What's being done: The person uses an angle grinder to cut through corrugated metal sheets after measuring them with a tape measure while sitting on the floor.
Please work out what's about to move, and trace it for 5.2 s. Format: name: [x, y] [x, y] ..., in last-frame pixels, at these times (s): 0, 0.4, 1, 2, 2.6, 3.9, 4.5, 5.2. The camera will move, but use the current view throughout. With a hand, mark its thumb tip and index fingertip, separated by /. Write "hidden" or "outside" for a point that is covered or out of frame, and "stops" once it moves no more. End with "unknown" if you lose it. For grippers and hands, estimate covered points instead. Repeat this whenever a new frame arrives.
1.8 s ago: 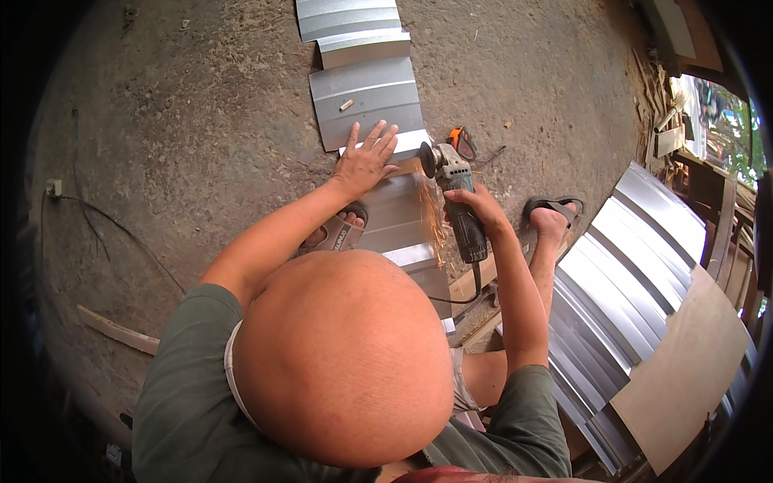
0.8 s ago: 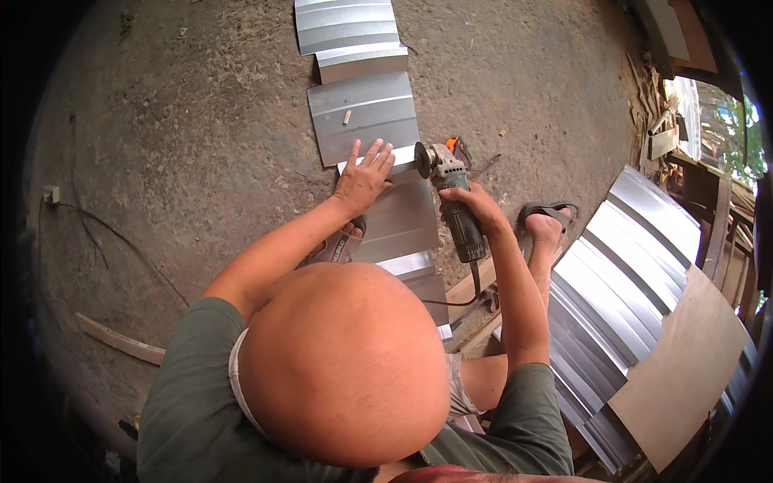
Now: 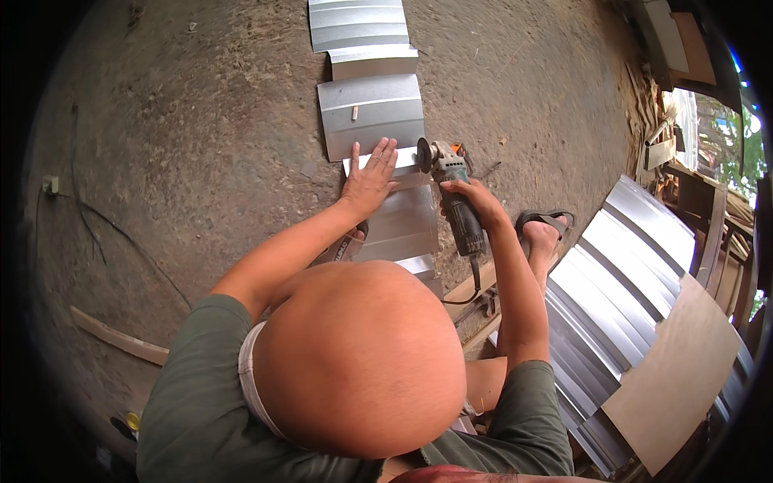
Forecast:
angle grinder: [457, 196] [456, 194] [455, 194] [456, 191] [455, 208] [454, 220] [454, 220] [463, 274]
right hand: [446, 185]/[445, 191] [446, 185]/[445, 191] [446, 184]/[444, 192] [445, 180]/[443, 188] [447, 196]/[444, 203] [444, 209]/[443, 213] [444, 212]/[443, 216] [476, 261]/[457, 263]

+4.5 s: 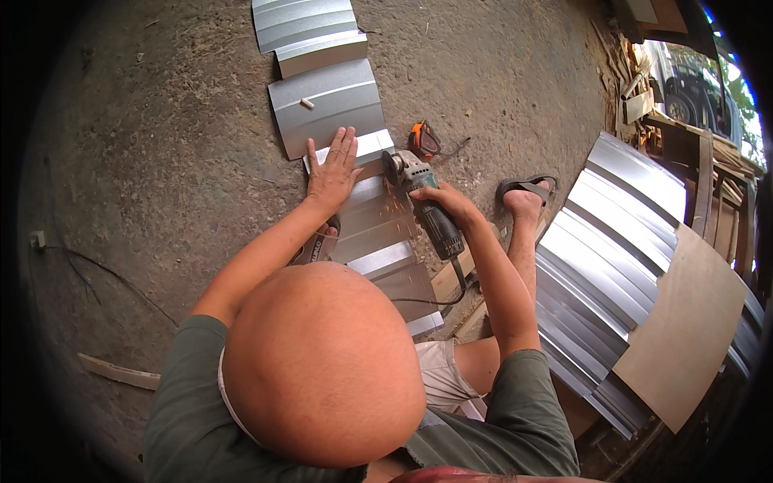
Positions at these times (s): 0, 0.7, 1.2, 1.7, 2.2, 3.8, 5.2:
angle grinder: [428, 202] [444, 256] [476, 270] [433, 253] [459, 212] [428, 187] [426, 185]
left hand: [359, 171]/[355, 138] [341, 171]/[347, 136] [328, 174]/[334, 140] [333, 168]/[357, 137] [331, 183]/[361, 137] unknown
right hand: [415, 195]/[416, 199] [455, 240]/[436, 246] [491, 255]/[467, 256] [449, 236]/[425, 237] [450, 225]/[462, 203] [434, 207]/[443, 182] [432, 206]/[440, 178]

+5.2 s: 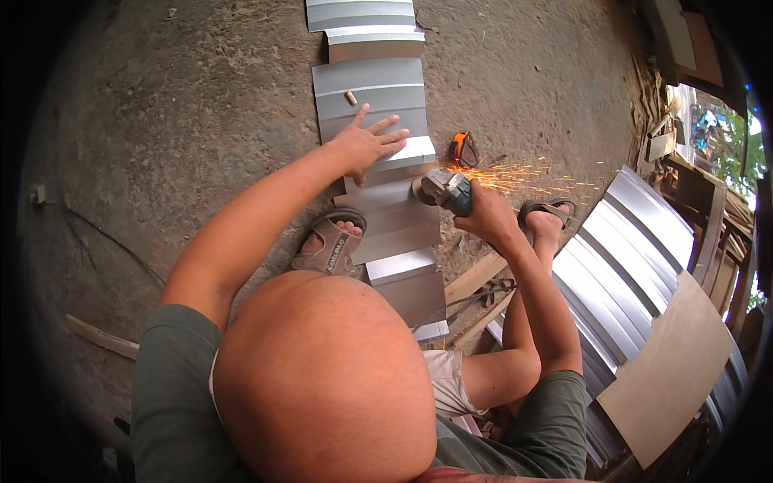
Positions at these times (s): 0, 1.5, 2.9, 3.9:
angle grinder: [459, 197] [509, 157] [566, 251] [387, 175]
narrow corrugated metal strip: [386, 162] [385, 160] [382, 168] [332, 151]
left hand: [354, 186]/[404, 144] [368, 178]/[372, 140] [361, 26]/outside [304, 104]/[283, 63]
right hand: [462, 219]/[474, 193] [507, 183]/[528, 159] [567, 247]/[562, 235] [384, 160]/[376, 169]

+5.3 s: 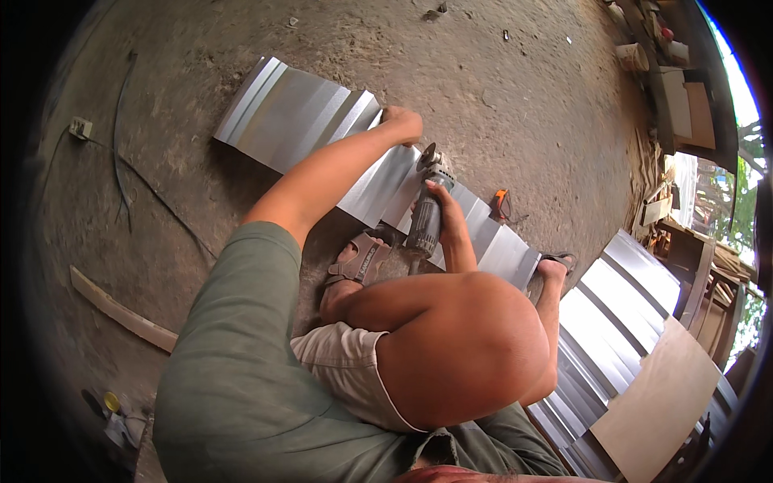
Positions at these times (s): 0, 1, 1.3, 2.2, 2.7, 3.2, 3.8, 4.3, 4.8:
angle grinder: [430, 200] [425, 203] [418, 200] [412, 189] [411, 190] [467, 212] [498, 254] [456, 206] [455, 204]
narrow corrugated metal strip: [389, 184] [387, 187] [388, 184] [408, 200] [408, 198] [406, 193] [419, 187] [415, 190] [408, 189]
left hand: [405, 145]/[403, 134] [405, 140]/[405, 136] [398, 139]/[395, 129] [397, 139]/[383, 126] [396, 138]/[383, 126] [399, 138]/[384, 130] [419, 124]/[402, 119] [431, 144]/[408, 137] [434, 151]/[418, 144]
right hand: [430, 183]/[422, 194] [428, 180]/[422, 188] [419, 178]/[410, 186] [410, 174]/[404, 182] [408, 177]/[401, 185] [480, 197]/[459, 200] [511, 245]/[492, 243] [459, 197]/[442, 204] [459, 195]/[444, 207]

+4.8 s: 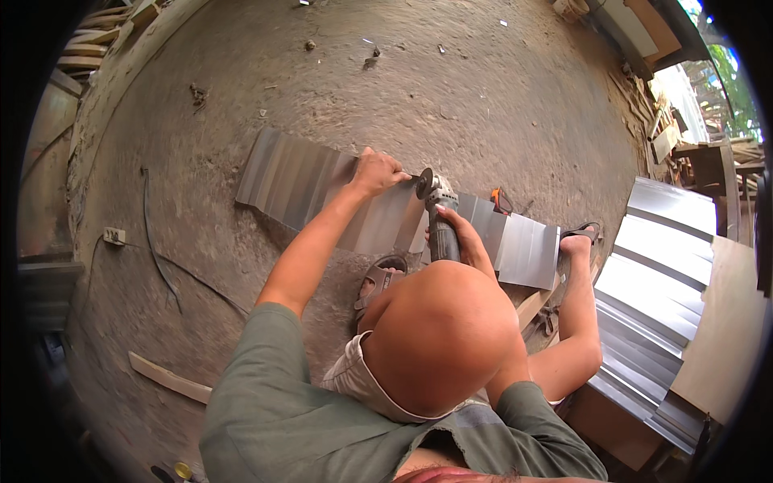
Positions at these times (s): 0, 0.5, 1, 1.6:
angle grinder: [441, 216] [439, 214] [448, 209] [510, 235]
narrow corrugated metal strip: [400, 219] [398, 218] [397, 216] [402, 203]
left hand: [409, 178]/[394, 177] [409, 179]/[396, 178] [404, 176]/[391, 175] [377, 159]/[366, 156]
right hand: [439, 207]/[433, 222] [440, 203]/[434, 218] [455, 200]/[443, 212] [529, 221]/[505, 223]

